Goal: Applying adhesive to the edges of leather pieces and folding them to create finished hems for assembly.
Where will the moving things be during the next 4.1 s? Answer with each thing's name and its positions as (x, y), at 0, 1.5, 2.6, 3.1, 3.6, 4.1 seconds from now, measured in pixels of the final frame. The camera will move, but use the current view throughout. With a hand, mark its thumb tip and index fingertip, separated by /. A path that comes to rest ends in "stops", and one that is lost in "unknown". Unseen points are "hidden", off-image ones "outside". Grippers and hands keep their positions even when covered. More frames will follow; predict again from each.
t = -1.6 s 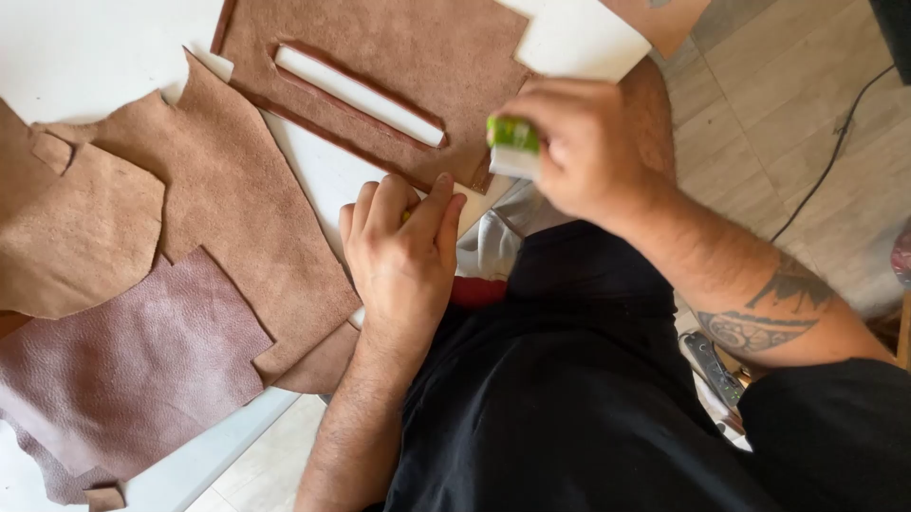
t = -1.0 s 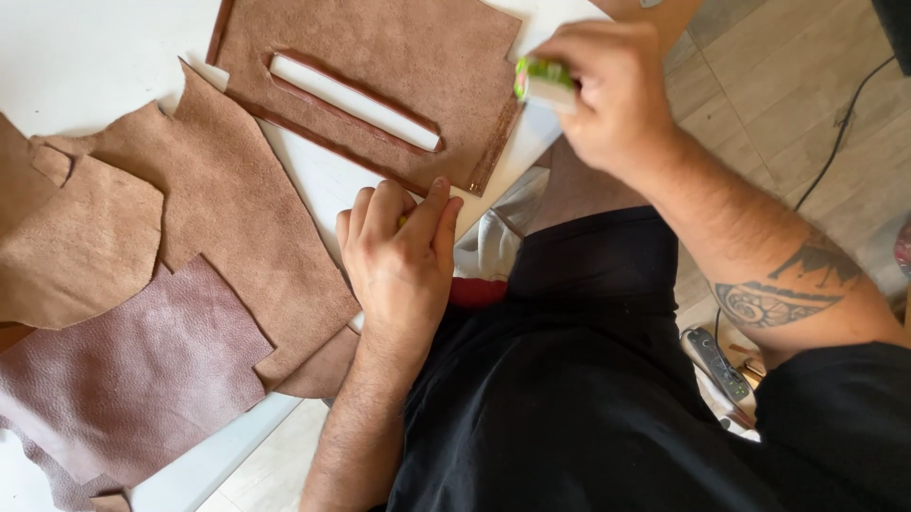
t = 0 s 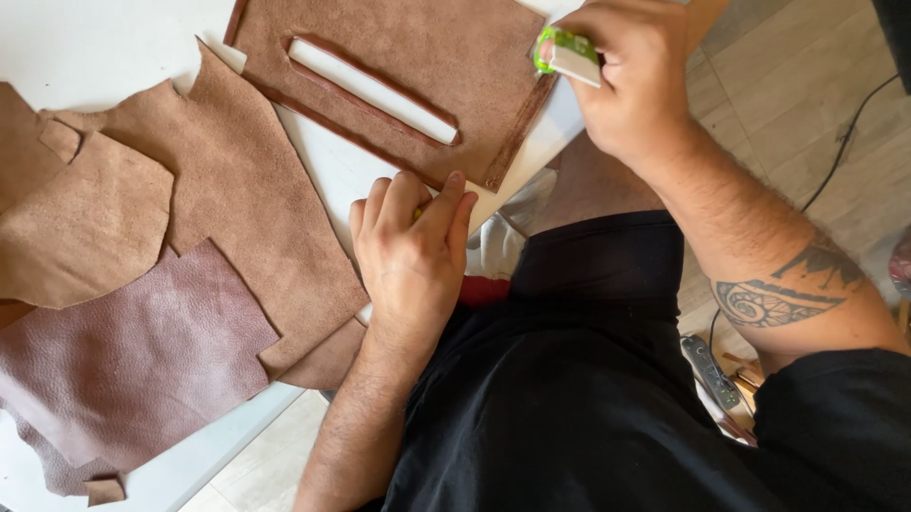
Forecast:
green glue tube: (567, 55) (758, 77) (685, 288) (691, 271) outside outside
yellow glue cap: hidden hidden (560, 288) (593, 273) outside outside
brown leather panel with slot: (399, 74) (372, 84) (397, 57) (397, 57) (403, 61) (404, 18)
left hand: (470, 192)/(455, 180) (445, 187)/(435, 184) (582, 286)/(544, 223) (587, 260)/(574, 248) (396, 135)/(344, 127) (320, 77)/(298, 45)
right hand: (534, 28)/(540, 50) (719, 47)/(704, 58) (608, 266)/(585, 231) (597, 244)/(585, 231) outside outside

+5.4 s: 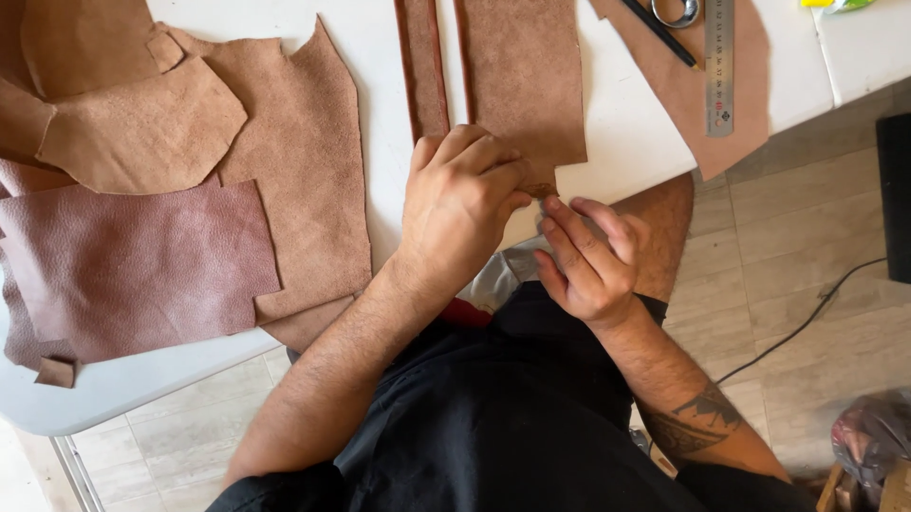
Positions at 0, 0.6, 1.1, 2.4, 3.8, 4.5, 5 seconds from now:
brown leather panel with slot: (495, 71) (495, 73) (499, 78) (484, 84) (478, 89) (472, 97) (464, 99)
left hand: (534, 201)/(522, 175) (529, 194)/(522, 175) (535, 189)/(520, 175) (515, 252)/(510, 215) (492, 253)/(481, 220) (476, 260)/(457, 215) (467, 257)/(455, 213)
right hand: (531, 253)/(539, 222) (523, 244)/(540, 205) (515, 243)/(542, 198) (512, 236)/(517, 205) (479, 250)/(493, 205) (473, 252)/(494, 211) (458, 288)/(461, 215)

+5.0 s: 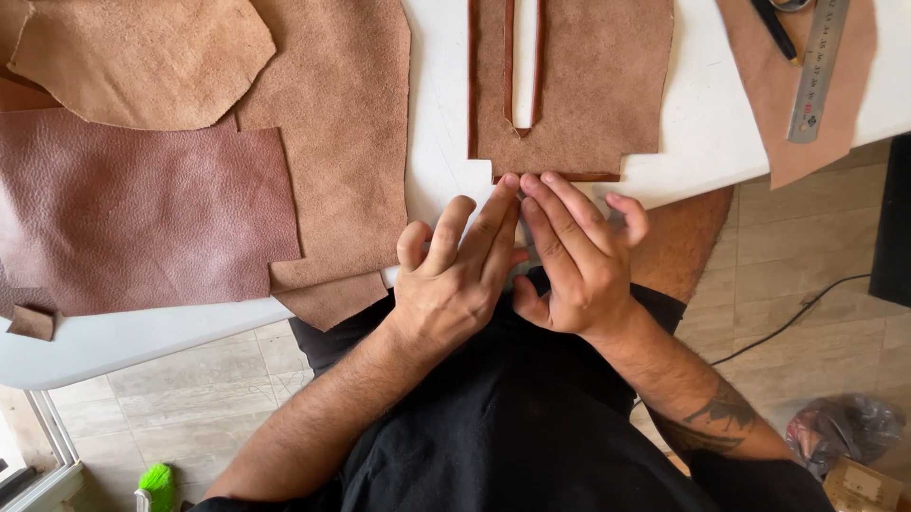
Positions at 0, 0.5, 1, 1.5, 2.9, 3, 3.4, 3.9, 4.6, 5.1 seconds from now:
yellow glue cap: hidden hidden hidden hidden outside outside outside outside outside (749, 222)
brown leather panel with slot: (569, 68) (578, 63) (584, 73) (583, 44) (584, 62) (583, 64) (567, 58) (589, 152) (629, 124) (629, 124)
left hand: (523, 251)/(513, 199) (520, 246)/(504, 199) (569, 257)/(577, 229) (579, 230)/(595, 192) (549, 291)/(540, 209) (551, 290)/(541, 211) (536, 281)/(529, 217) (500, 274)/(497, 262) outside outside/(684, 407)
right hand: (510, 286)/(518, 202) (497, 287)/(517, 201) (556, 288)/(586, 226) (559, 241)/(587, 189) (578, 277)/(598, 224) (591, 267)/(609, 214) (584, 160)/(619, 52) (556, 280)/(622, 184) outside (866, 165)/(869, 170)

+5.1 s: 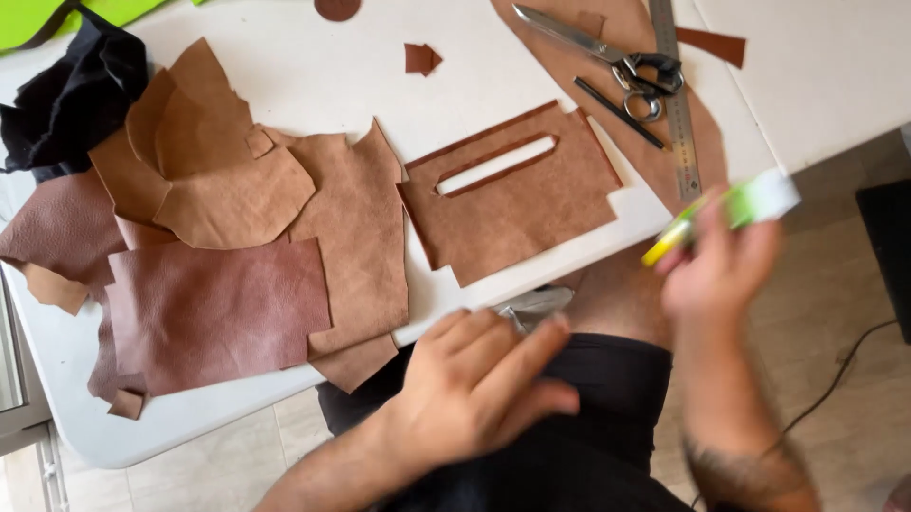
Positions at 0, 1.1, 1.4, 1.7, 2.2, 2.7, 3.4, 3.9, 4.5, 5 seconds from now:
green glue tube: (729, 210) (600, 339) (712, 258) (703, 187) (638, 150) (633, 152) (629, 155) (626, 159) (616, 175) (622, 174)
yellow glue cap: (656, 253) (517, 313) (484, 264) hidden hidden hidden hidden hidden hidden hidden
brown leather panel with slot: (510, 191) (510, 191) (507, 184) (508, 172) (507, 172) (505, 174) (512, 175) stops
left hand: (575, 405)/(560, 332) (529, 317)/(532, 321) (505, 271)/(488, 252) (534, 270)/(509, 258) (548, 274)/(535, 252) (548, 273)/(533, 254) (568, 255)/(567, 235) stops
right hand: (714, 201)/(720, 205) (559, 330)/(553, 305) (682, 249)/(671, 226) (664, 186)/(665, 175) (611, 150)/(624, 155) (606, 148)/(620, 157) (601, 152)/(614, 155) (597, 150)/(610, 154) (590, 167)/(601, 173) (590, 172)/(598, 177)

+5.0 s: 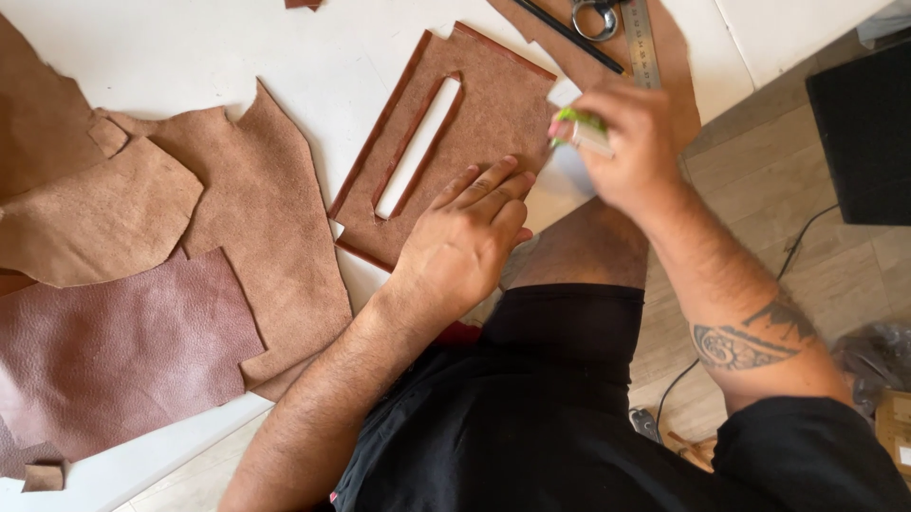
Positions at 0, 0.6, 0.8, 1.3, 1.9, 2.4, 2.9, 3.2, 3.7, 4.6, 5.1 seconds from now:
green glue tube: (584, 128) (580, 104) (585, 96) (575, 122) (565, 139) (586, 85) (550, 150) (539, 179) (542, 178) (570, 46) (556, 111)
left hand: (529, 229)/(525, 203) (526, 231)/(524, 204) (525, 230)/(524, 202) (509, 264)/(505, 225) (502, 265)/(501, 228) (502, 266)/(500, 231) (502, 264)/(499, 230) (502, 264)/(502, 227) (504, 263)/(503, 222) (489, 263)/(483, 232) (489, 262)/(484, 227)
right hand: (543, 120)/(554, 125) (539, 94)/(555, 102) (543, 91)/(553, 101) (535, 116)/(546, 120) (531, 136)/(534, 139) (546, 75)/(557, 84) (518, 141)/(527, 142) (504, 166)/(518, 168) (519, 155)/(518, 163) (539, 48)/(545, 32) (509, 108)/(525, 118)

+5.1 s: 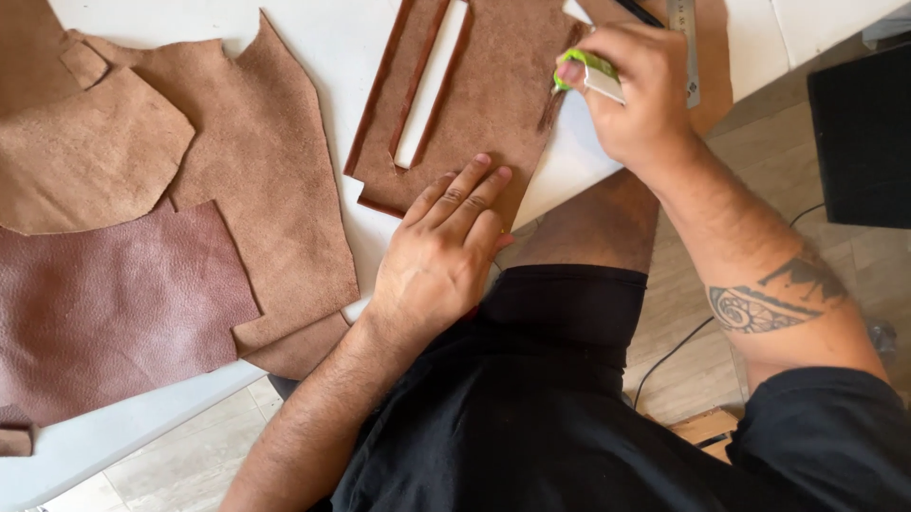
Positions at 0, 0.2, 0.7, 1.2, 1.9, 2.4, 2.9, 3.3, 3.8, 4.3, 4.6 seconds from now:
green glue tube: (594, 73) (566, 139) (583, 94) (566, 120) (568, 126) (576, 123) (542, 206) (569, 175) (550, 193) (535, 218) (536, 207)
brown leather panel with slot: (470, 92) (467, 89) (465, 94) (467, 94) (466, 96) (466, 103) (463, 104) stops
left hand: (512, 231)/(509, 193) (511, 230)/(507, 195) (510, 227)/(505, 202) (511, 229)/(504, 202) (511, 229)/(500, 211) (506, 227)/(504, 201) (506, 227)/(499, 214) (504, 226)/(486, 228) (493, 263)/(474, 258) (489, 260)/(474, 251) (487, 257)/(482, 240)
right hand: (543, 65)/(558, 79) (530, 114)/(541, 127) (535, 94)/(545, 105) (525, 102)/(541, 111) (529, 112)/(540, 123) (526, 127)/(539, 132) (507, 192)/(509, 186) (517, 172)/(519, 164) (508, 188)/(506, 190) (492, 207)/(495, 195) (498, 200)/(498, 195)

